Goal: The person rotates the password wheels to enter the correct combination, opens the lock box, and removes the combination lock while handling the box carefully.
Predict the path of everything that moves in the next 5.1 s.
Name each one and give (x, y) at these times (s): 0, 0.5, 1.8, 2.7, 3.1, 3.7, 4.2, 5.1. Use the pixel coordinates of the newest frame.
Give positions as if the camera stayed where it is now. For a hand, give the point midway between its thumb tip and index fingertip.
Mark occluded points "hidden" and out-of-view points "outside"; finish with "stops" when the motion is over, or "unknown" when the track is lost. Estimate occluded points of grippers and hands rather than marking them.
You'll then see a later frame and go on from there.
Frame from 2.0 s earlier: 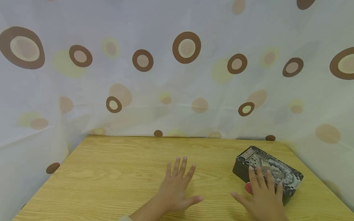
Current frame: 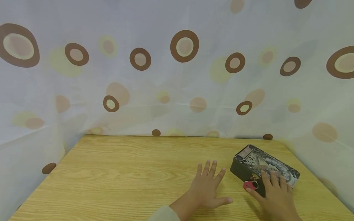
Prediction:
black illustrated tin box: (264, 169) (259, 167) (251, 166) (249, 166) (244, 165) (236, 163) (230, 162) (221, 161)
pink combination padlock: (249, 185) (248, 186) (242, 187) (241, 187) (239, 186) (235, 185) (229, 184) (221, 183)
left hand: (231, 180) (231, 181) (240, 177) (238, 177) unknown
right hand: (255, 177) (252, 177) (247, 179) (249, 181) (247, 180) (240, 178) (235, 177) (227, 175)

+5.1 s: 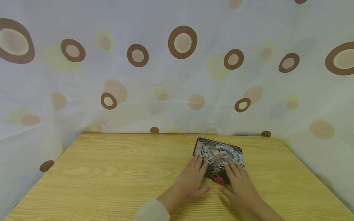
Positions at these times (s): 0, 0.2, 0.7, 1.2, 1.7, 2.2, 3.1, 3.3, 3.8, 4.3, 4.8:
black illustrated tin box: (218, 158) (217, 158) (213, 157) (208, 157) (202, 156) (199, 156) (191, 157) (190, 157) (187, 157) stops
pink combination padlock: (219, 180) (217, 179) (214, 179) (210, 178) (204, 178) (201, 178) (195, 178) (193, 178) (191, 178) stops
left hand: (212, 171) (211, 171) (208, 171) (204, 171) (199, 171) (196, 171) (190, 172) unknown
right hand: (224, 172) (223, 172) (219, 171) (215, 170) (210, 170) (207, 170) (200, 170) (199, 170) stops

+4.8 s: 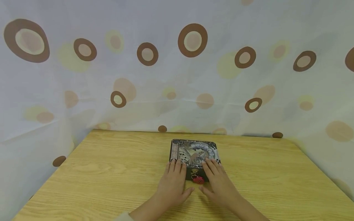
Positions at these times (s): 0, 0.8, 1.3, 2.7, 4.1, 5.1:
pink combination padlock: (199, 180) (198, 179) (198, 179) (196, 183) (194, 185) (194, 185)
left hand: (193, 173) (193, 181) (195, 184) (199, 182) (196, 181) (195, 181)
right hand: (204, 171) (205, 179) (204, 180) (201, 180) (201, 182) (199, 183)

